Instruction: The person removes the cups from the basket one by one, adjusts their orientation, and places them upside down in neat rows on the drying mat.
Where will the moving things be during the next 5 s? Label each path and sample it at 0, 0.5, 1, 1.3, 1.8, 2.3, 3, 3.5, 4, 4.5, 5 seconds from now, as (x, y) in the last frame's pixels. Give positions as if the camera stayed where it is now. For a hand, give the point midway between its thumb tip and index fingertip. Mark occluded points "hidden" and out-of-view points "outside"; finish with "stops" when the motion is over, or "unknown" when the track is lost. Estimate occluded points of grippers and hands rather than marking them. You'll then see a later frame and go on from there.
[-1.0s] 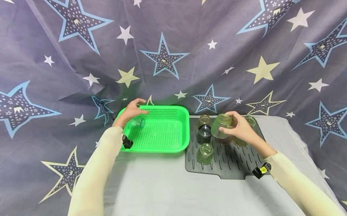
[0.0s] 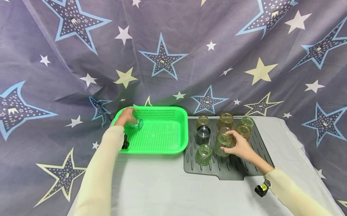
blue glass cup: (136, 124) (136, 123) (136, 123) (137, 123) (137, 123) (139, 124) (140, 123) (143, 109) (150, 98) (169, 95) (192, 99)
left hand: (132, 117) (131, 120) (131, 121) (131, 122) (132, 122) (134, 123) (135, 122) (137, 107) (143, 97) (161, 94) (182, 97)
right hand: (219, 141) (216, 144) (219, 146) (220, 146) (220, 146) (220, 146) (220, 146) (220, 147) (222, 141) (224, 115) (206, 97)

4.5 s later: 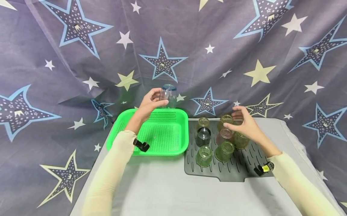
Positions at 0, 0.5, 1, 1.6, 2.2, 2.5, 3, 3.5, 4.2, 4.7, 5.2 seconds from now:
blue glass cup: (168, 97) (190, 100) (199, 103) (200, 104) (222, 106) (233, 110) (244, 118) (248, 126) (247, 140) (244, 148) (242, 152)
left hand: (161, 96) (182, 99) (191, 102) (191, 102) (152, 104) (130, 108) (114, 117) (115, 121) (113, 123) stops
right hand: (224, 116) (205, 98) (196, 97) (198, 98) (220, 101) (231, 105) (242, 112) (245, 120) (244, 135) (240, 143) (238, 148)

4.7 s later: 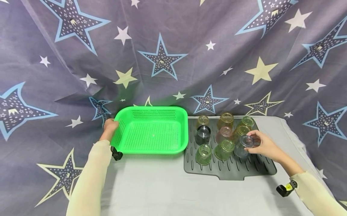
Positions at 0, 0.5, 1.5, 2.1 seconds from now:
right hand: (240, 142) (238, 147) stops

